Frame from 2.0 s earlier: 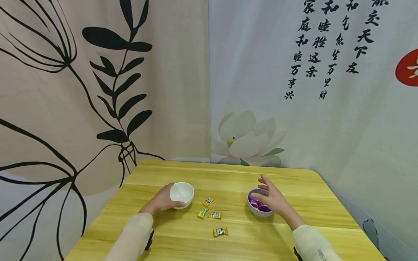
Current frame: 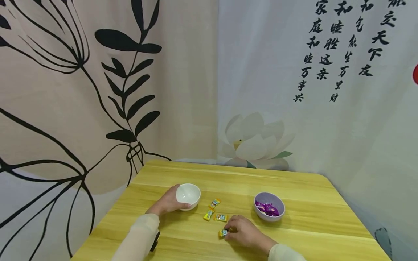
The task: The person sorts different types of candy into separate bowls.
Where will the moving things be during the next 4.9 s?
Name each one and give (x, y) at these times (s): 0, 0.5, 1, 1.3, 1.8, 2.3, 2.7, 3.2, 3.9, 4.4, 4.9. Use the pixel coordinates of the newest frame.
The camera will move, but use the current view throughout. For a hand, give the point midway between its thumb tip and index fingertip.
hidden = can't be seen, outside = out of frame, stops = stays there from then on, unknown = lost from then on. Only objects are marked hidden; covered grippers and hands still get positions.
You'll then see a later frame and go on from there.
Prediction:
yellow wrapped candy: (224, 233) (222, 212) (213, 198) (206, 194) (194, 191) (182, 201) stops
right hand: (220, 233) (215, 213) (208, 199) (202, 195) (191, 192) (194, 189) (205, 191) (216, 201) (219, 214) (218, 217) (217, 219)

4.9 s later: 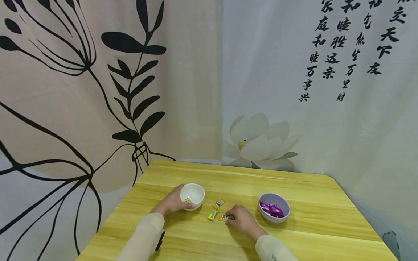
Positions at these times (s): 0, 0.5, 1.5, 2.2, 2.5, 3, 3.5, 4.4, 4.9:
yellow wrapped candy: (225, 217) (224, 210) (208, 192) (192, 199) stops
right hand: (222, 219) (221, 212) (205, 194) (195, 190) (201, 190) (211, 197) (213, 208) (210, 213) (208, 214)

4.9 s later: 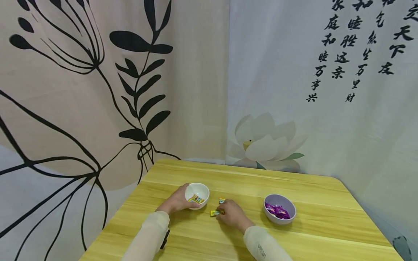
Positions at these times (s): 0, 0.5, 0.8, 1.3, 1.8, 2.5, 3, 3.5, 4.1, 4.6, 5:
yellow wrapped candy: (215, 213) (219, 210) (221, 205) (218, 197) (209, 191) (197, 199) hidden hidden hidden hidden hidden
right hand: (213, 214) (217, 212) (218, 206) (214, 198) (206, 193) (199, 190) (213, 190) (218, 201) (220, 203) stops

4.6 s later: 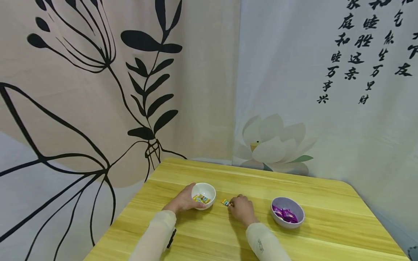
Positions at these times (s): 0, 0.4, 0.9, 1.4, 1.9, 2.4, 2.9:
yellow wrapped candy: (227, 203) (228, 205) (228, 200) (222, 193) (213, 190) (204, 198) (204, 198)
right hand: (226, 206) (228, 207) (227, 201) (221, 196) (213, 192) (208, 190) (213, 191)

